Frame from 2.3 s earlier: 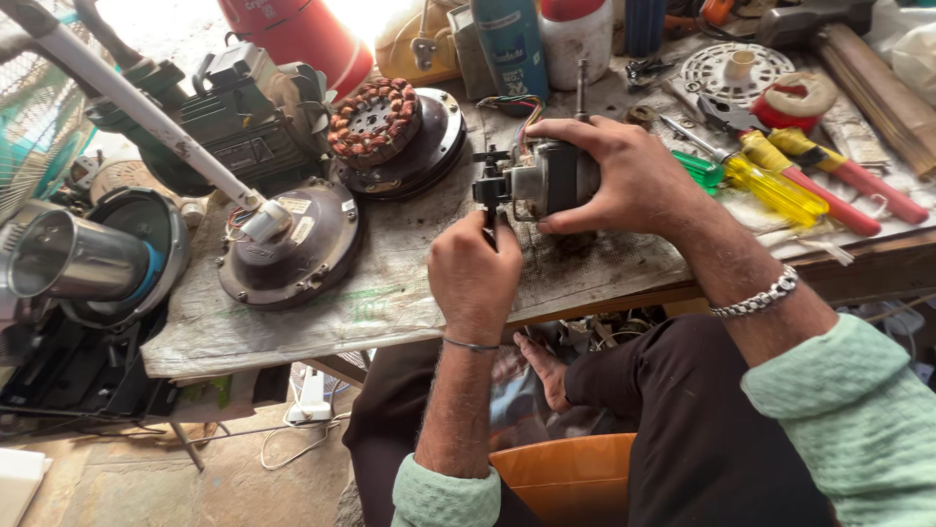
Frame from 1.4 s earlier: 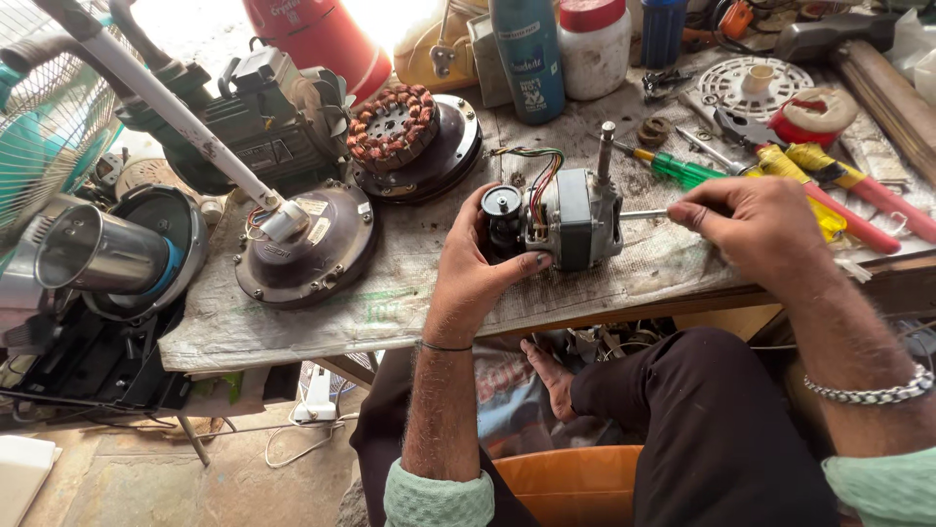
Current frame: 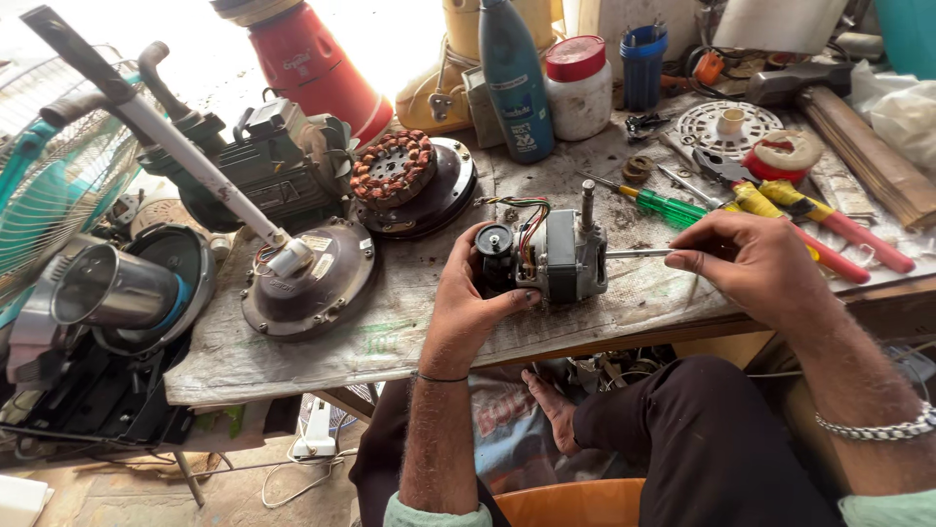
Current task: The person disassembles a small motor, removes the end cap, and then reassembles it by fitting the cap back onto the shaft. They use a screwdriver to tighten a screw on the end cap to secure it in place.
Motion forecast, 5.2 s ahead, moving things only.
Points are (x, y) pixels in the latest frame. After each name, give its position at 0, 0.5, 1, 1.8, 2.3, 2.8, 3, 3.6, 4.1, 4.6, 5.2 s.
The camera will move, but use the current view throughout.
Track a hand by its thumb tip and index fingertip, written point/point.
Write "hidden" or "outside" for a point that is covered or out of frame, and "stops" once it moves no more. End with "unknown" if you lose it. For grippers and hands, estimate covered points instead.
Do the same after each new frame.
right hand: (674, 262)/(676, 246) (672, 267)/(676, 250) (681, 265)/(690, 247) (691, 241)/(689, 259) (687, 245)/(696, 259) (685, 258)/(688, 248) (683, 248)/(685, 251) (685, 253)/(688, 250) (685, 242)/(686, 251) (682, 239)/(682, 250) (663, 253)/(668, 255)

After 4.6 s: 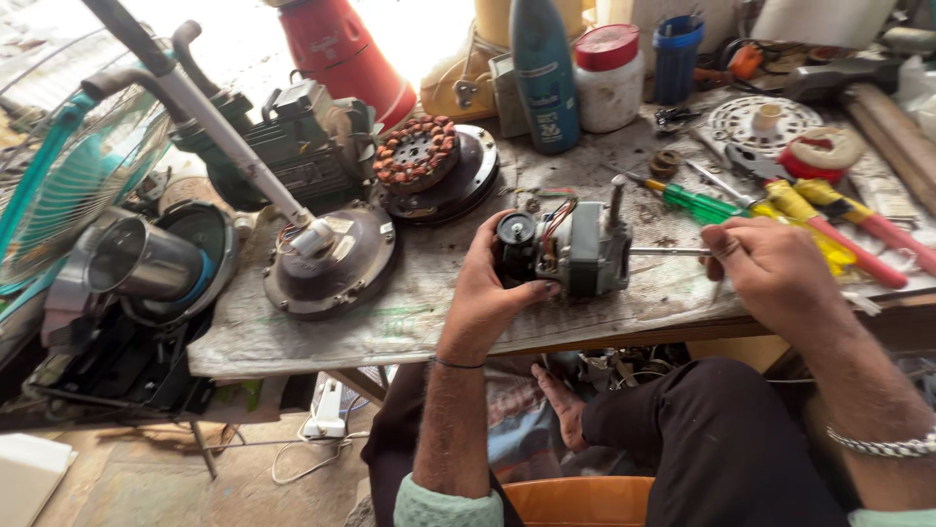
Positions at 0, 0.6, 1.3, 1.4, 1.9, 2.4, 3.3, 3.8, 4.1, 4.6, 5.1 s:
right hand: (706, 238)/(705, 249) (686, 251)/(690, 254) (684, 264)/(691, 252) (687, 257)/(690, 250) (688, 245)/(696, 255) (688, 254)/(696, 244) (692, 262)/(704, 244) (692, 262)/(703, 244) (690, 249)/(695, 248) (688, 246)/(694, 246) (671, 261)/(681, 240)

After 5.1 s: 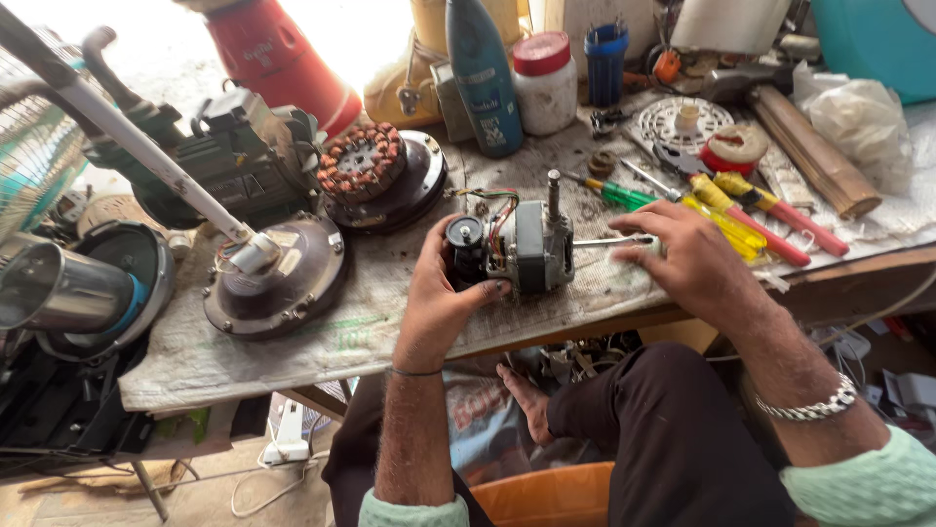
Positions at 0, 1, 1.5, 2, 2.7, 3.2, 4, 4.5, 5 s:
small grey fan motor with shaft: (525, 249) (541, 242) stops
green-handled screwdriver: (620, 195) (620, 195) (620, 195) (620, 195) (620, 195) (641, 198) (794, 125) hidden hidden
yellow-handled screwdriver: (727, 231) (727, 231) (727, 231) (727, 231) (727, 231) (727, 231) (727, 231) (730, 231) (779, 204)
left hand: (509, 287)/(475, 218) (522, 276)/(480, 208) stops
right hand: (615, 254)/(622, 234) (622, 240)/(613, 221) (648, 229)/(645, 220) (654, 225)/(652, 239) (652, 207)/(662, 246) (671, 176)/(685, 178) (784, 148)/(826, 133) (682, 211)/(693, 186) (738, 169)/(749, 145)

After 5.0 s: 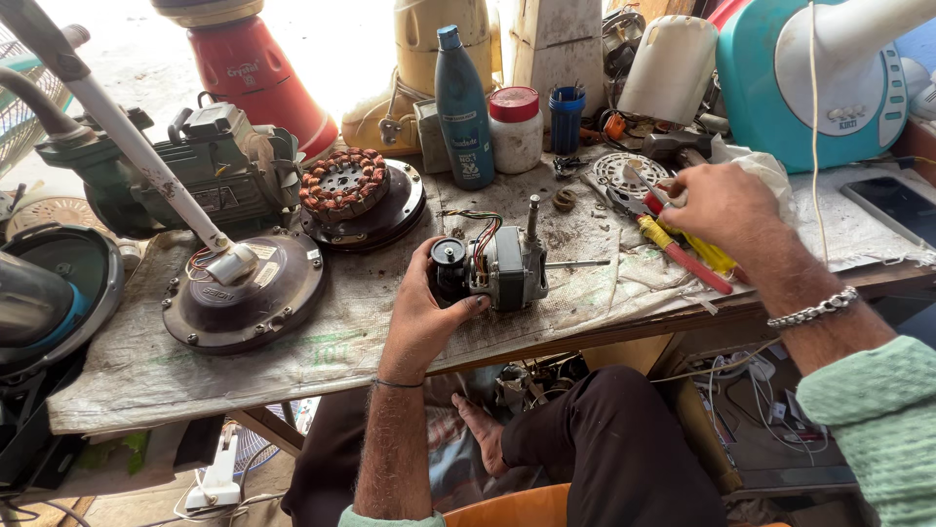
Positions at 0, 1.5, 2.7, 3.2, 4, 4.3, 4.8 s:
right hand: (669, 218)/(676, 199) (607, 175)/(590, 170) (594, 156)/(596, 140) (547, 197)/(531, 181) (565, 195)/(551, 176) (556, 201)/(546, 185) (547, 212)/(534, 190)

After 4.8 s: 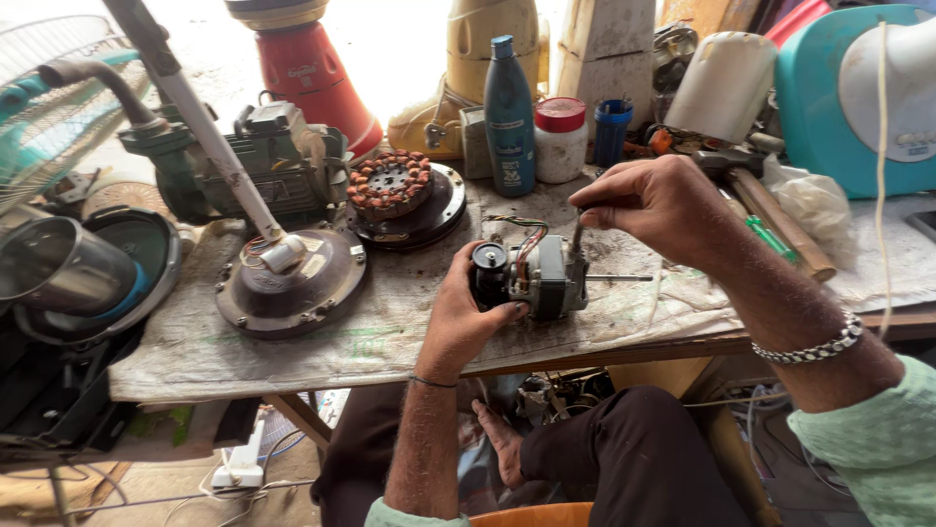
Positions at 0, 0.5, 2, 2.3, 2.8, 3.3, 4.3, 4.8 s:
red and white tape roll: hidden hidden (720, 206) (734, 189) (737, 189) (732, 216) (741, 208) (741, 208)
right hand: (587, 224)/(575, 200) (586, 234)/(578, 217) (696, 221)/(721, 190) (704, 199)/(734, 157) (705, 193)/(740, 155) (697, 225)/(733, 181) (574, 256)/(575, 238) (580, 257)/(578, 238)

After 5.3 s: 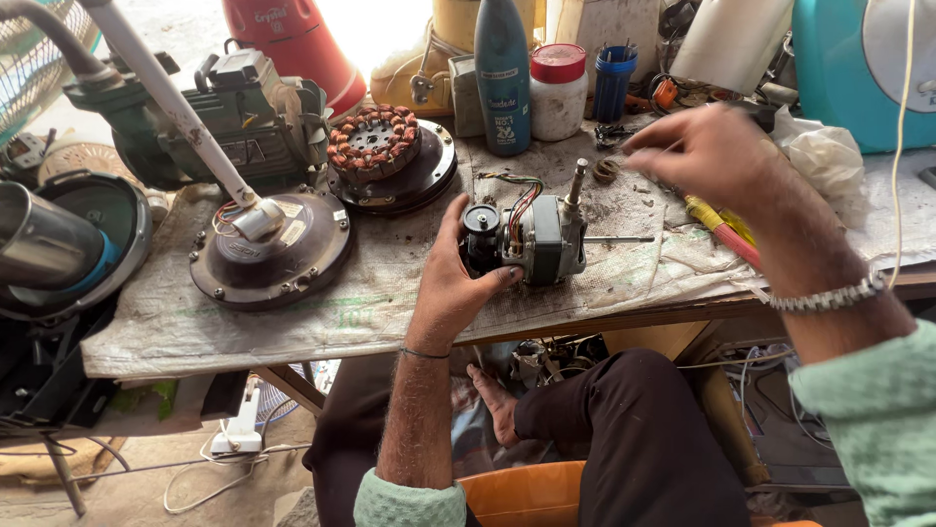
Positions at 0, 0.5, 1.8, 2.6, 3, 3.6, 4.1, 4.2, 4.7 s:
small grey fan motor with shaft: (541, 240) (541, 238) (538, 241) (540, 241) (535, 239) (537, 239) (513, 243) (503, 240) (491, 236)
white perforated plastic end cap: (678, 146) (678, 146) (678, 146) (678, 146) (678, 146) (671, 132) (667, 107) (657, 130) (633, 217)
left hand: (521, 273)/(466, 197) (548, 279)/(481, 187) (566, 284)/(507, 201) (587, 281)/(479, 200) (578, 268)/(469, 203) (578, 274)/(467, 198) (543, 282)/(457, 178) (529, 284)/(459, 184) (516, 267)/(467, 177)
right hand: (630, 168)/(630, 152) (658, 150)/(661, 116) (572, 186)/(565, 166) (623, 195)/(620, 180) (663, 154)/(659, 124) (667, 121)/(648, 103) (666, 107)/(665, 83) (654, 133)/(662, 110) (639, 230)/(646, 217)

